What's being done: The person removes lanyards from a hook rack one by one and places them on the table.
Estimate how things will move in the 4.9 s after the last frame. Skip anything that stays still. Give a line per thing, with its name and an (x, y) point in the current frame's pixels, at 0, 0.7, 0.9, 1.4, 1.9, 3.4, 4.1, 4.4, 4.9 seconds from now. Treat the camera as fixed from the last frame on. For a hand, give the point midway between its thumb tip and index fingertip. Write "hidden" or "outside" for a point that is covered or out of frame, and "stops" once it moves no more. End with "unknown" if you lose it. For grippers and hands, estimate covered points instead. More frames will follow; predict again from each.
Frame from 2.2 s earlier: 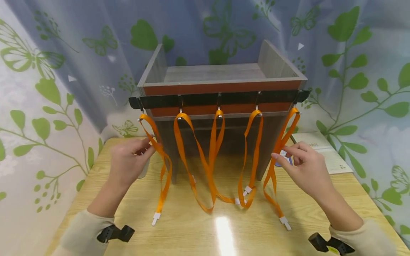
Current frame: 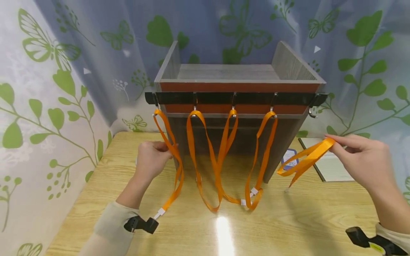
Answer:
orange lanyard with white clip: (311, 158) (329, 165) (328, 169) (320, 180) (314, 185) (307, 185) (303, 189) stops
right hand: (322, 139) (340, 142) (336, 148) (326, 160) (317, 172) (300, 190) (302, 200) (305, 198) (304, 186)

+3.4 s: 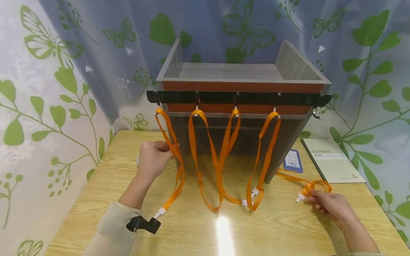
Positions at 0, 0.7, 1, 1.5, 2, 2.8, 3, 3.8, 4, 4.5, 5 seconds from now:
orange lanyard with white clip: (309, 186) (305, 191) (304, 192) (303, 193) (299, 201) stops
orange lanyard with white clip: (265, 159) (265, 159) (265, 159) (265, 159) (265, 159) (265, 159) (265, 159) (257, 157) (256, 158) (262, 160) (268, 151)
right hand: (302, 191) (303, 201) (306, 199) (306, 187) (304, 174) (279, 164) (271, 162) (250, 162) (246, 167) (252, 165) (260, 155)

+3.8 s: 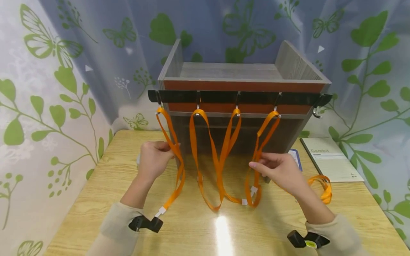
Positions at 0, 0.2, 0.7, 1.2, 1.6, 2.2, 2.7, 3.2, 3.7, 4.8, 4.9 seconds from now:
orange lanyard with white clip: (258, 156) (256, 158) (262, 159) (269, 150) (261, 157) (270, 160) (285, 170) (288, 184) (281, 194) (279, 204) (278, 204)
right hand: (250, 161) (247, 166) (252, 164) (260, 155) (268, 138) (275, 135) (286, 146) (289, 161) (286, 173) (281, 197) (280, 198)

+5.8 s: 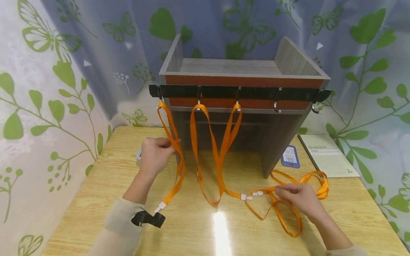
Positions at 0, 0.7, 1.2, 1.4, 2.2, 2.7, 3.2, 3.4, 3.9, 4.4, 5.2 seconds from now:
orange lanyard with white clip: (223, 151) (223, 151) (223, 151) (223, 151) (223, 151) (223, 152) (233, 139) (238, 130) (233, 125) (248, 124) (241, 178)
right hand: (272, 186) (271, 171) (264, 161) (257, 158) (228, 156) (223, 157) (230, 144) (236, 137) (245, 128) (259, 122) (246, 149)

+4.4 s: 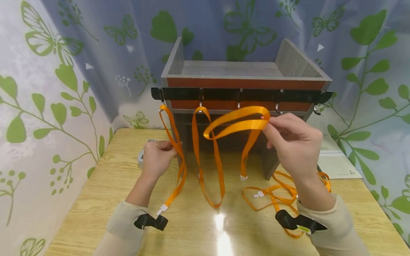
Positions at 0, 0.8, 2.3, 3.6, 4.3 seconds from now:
orange lanyard with white clip: (250, 126) (243, 180) (224, 193) (222, 205) (222, 205)
right hand: (261, 124) (248, 151) (233, 172) (230, 169) (249, 150)

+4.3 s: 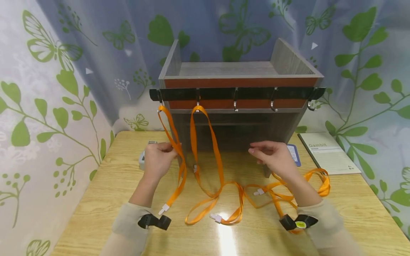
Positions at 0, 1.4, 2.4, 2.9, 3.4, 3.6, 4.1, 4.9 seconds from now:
orange lanyard with white clip: (207, 153) (207, 153) (214, 151) (211, 146) (205, 130) (200, 121) (183, 179) (167, 191)
left hand: (182, 145) (196, 148) (217, 155) (218, 155) (213, 142) (209, 137) (184, 150) (165, 166)
right hand: (248, 148) (277, 141) (278, 145) (279, 146) (278, 147) (278, 147) stops

